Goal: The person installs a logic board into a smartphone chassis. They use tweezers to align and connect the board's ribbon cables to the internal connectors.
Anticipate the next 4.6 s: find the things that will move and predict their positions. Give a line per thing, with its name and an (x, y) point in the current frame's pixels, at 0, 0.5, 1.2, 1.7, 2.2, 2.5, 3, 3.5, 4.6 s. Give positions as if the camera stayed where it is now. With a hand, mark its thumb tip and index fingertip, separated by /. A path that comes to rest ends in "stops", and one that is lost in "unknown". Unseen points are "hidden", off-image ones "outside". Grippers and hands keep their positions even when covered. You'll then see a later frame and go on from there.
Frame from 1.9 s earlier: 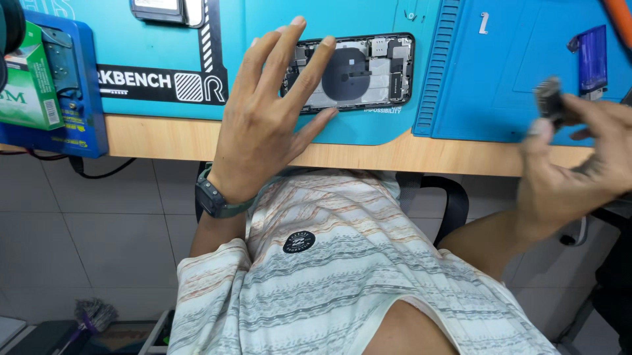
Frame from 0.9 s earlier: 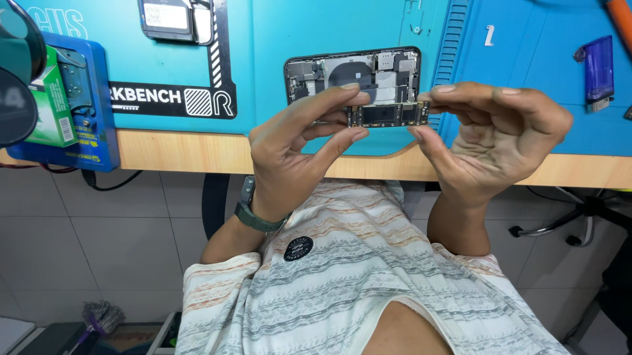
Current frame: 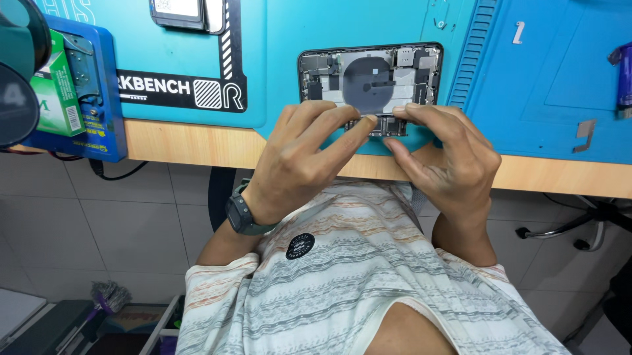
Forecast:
narrow black logic board: (379, 126) (400, 96) (488, 74) (474, 80) (471, 82) (454, 85) (403, 84) (381, 72) (372, 61)
open smartphone chassis: (370, 81) (370, 81) (377, 81) (379, 83) (387, 79) (388, 74) (377, 77) (372, 79) (385, 75)
left hand: (360, 127)/(371, 122) (364, 59)/(352, 40) (334, 56)/(338, 49) (332, 62)/(340, 47) (337, 57)/(340, 45) (349, 54)/(336, 37) (343, 63)/(340, 67) (316, 51)/(313, 72) (342, 61)/(336, 60)
right hand: (383, 135)/(409, 109) (402, 102)/(423, 91) (484, 98)/(518, 89) (471, 98)/(499, 98) (468, 96)/(498, 99) (452, 97)/(482, 97) (409, 89)/(422, 86) (385, 78)/(399, 74) (387, 56)/(396, 64)

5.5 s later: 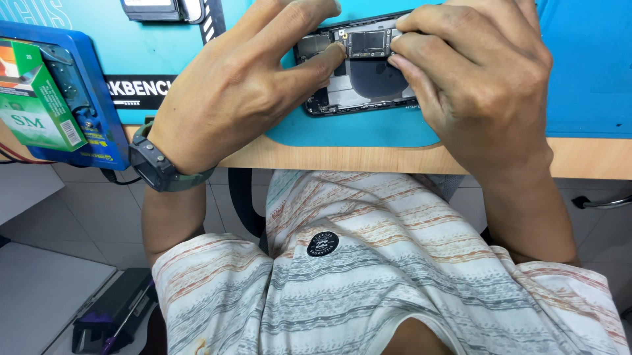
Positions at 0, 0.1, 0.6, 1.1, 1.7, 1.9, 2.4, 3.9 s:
left hand: (317, 42)/(333, 47) (316, 40)/(332, 49) (314, 40)/(332, 46) (315, 41)/(333, 43) (318, 41)/(327, 46) (315, 41)/(330, 46) (316, 43)/(334, 45) (352, 51)/outside

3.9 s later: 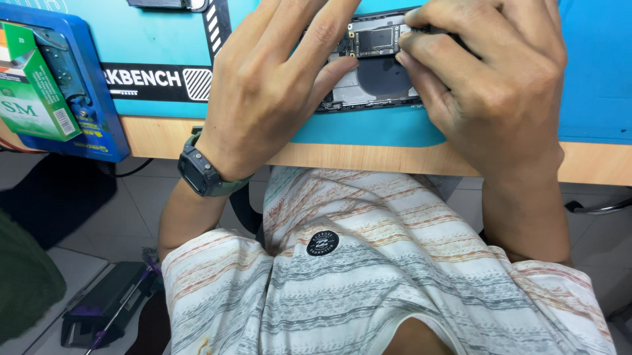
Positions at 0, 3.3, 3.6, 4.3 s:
narrow black logic board: (384, 40) (379, 68) stops
open smartphone chassis: (385, 61) (358, 73) stops
left hand: (359, 46)/outside (376, 128)/(371, 82) (374, 119)/(371, 82) (369, 109)/(376, 81)

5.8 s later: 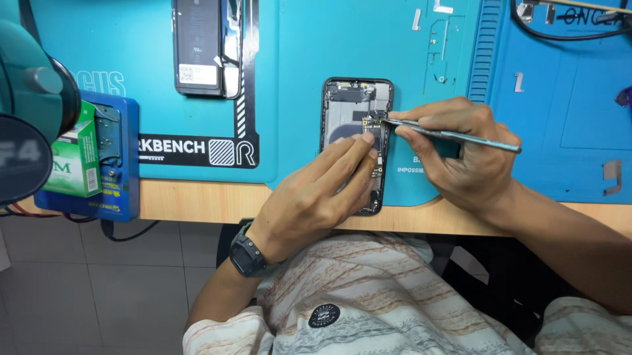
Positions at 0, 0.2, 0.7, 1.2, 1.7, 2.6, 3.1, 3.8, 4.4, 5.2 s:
narrow black logic board: (375, 143) (377, 138) (378, 139) (378, 141) (379, 139) (379, 140) (373, 141) (373, 141) (373, 141) (360, 148)
open smartphone chassis: (354, 146) (354, 142) (356, 144) (356, 146) (356, 144) (358, 144) (358, 147) (363, 153) (357, 169) (361, 168)
metal tweezers: (451, 135) (450, 136) (456, 136) (461, 132) (465, 128) (515, 102) (558, 81) (569, 73) (472, 82) (472, 100)
left hand: (374, 180)/(375, 152) (370, 178)/(376, 152) (368, 174)/(375, 151) (380, 171)/(375, 157) (380, 169)/(374, 158) (386, 173)/(372, 148) (313, 195)/(391, 99) (339, 189)/(424, 101) (356, 209)/(366, 112) (354, 203)/(353, 153)
right hand: (398, 127)/(429, 120) (398, 128)/(424, 124) (401, 125)/(432, 123) (407, 123)/(440, 116) (408, 121)/(440, 115) (449, 97)/(472, 80) (515, 76)/(509, 73) (529, 72)/(516, 71) (459, 89)/(460, 65) (369, 161)/(375, 138)

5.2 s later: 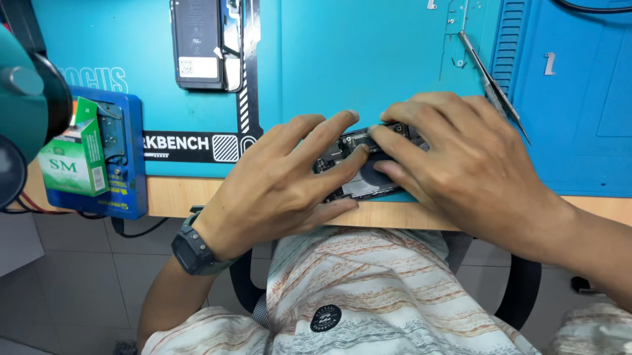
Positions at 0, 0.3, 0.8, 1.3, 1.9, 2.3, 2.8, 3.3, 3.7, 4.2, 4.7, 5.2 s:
open smartphone chassis: (370, 164) (372, 158) (375, 155) (374, 156) (374, 157) (375, 157) (374, 157) (376, 158) (375, 156) (375, 156) (375, 156) (384, 146)
left hand: (362, 201)/(361, 148) (356, 204)/(346, 152) (348, 196)/(342, 148) (348, 196)/(340, 148) (350, 198)/(341, 150) (349, 200)/(342, 147) (349, 199)/(343, 147) (357, 183)/(350, 147) (355, 195)/(344, 152) (354, 195)/(344, 151) (353, 195)/(343, 152) (376, 196)/(370, 139)
right hand: (379, 157)/(385, 132) (367, 146)/(375, 132) (365, 144)/(373, 131) (367, 144)/(375, 132) (365, 146)/(374, 131) (366, 144)/(374, 131) (364, 148)/(375, 130) (365, 148)/(376, 131) (367, 145)/(375, 129) (364, 143)/(374, 130) (366, 140)/(369, 132) (430, 106)/(436, 86)

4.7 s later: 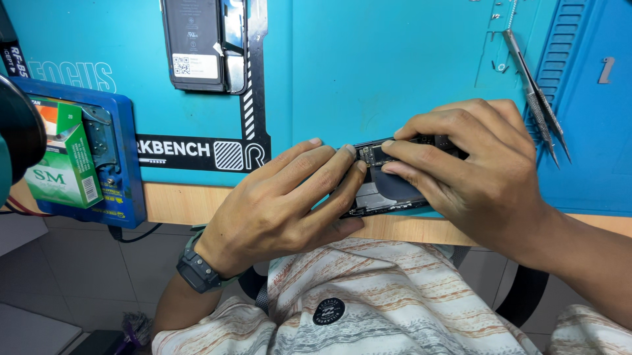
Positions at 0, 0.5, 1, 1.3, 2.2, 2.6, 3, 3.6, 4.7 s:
narrow black logic board: (386, 153) (396, 152) (418, 152) (421, 153) (423, 156) (420, 155) (413, 158) (418, 155) (416, 153)
open smartphone chassis: (395, 177) (408, 169) (429, 173) (431, 175) (442, 173) (438, 176) (431, 183) (432, 180) (431, 174)
left hand: (369, 221)/(360, 172) (395, 223)/(392, 161) (406, 148)/(416, 143) (413, 153)/(416, 146) (420, 161)/(418, 143) (418, 165)/(417, 144) (418, 167)/(417, 147) (419, 163)/(418, 147) (413, 163)/(413, 143)
right hand: (384, 155)/(388, 148) (463, 124)/(472, 101) (512, 84)/(509, 86) (500, 99)/(495, 100) (541, 69)/(536, 77) (477, 143)/(475, 112) (440, 156)/(439, 138) (456, 152)/(452, 144) outside

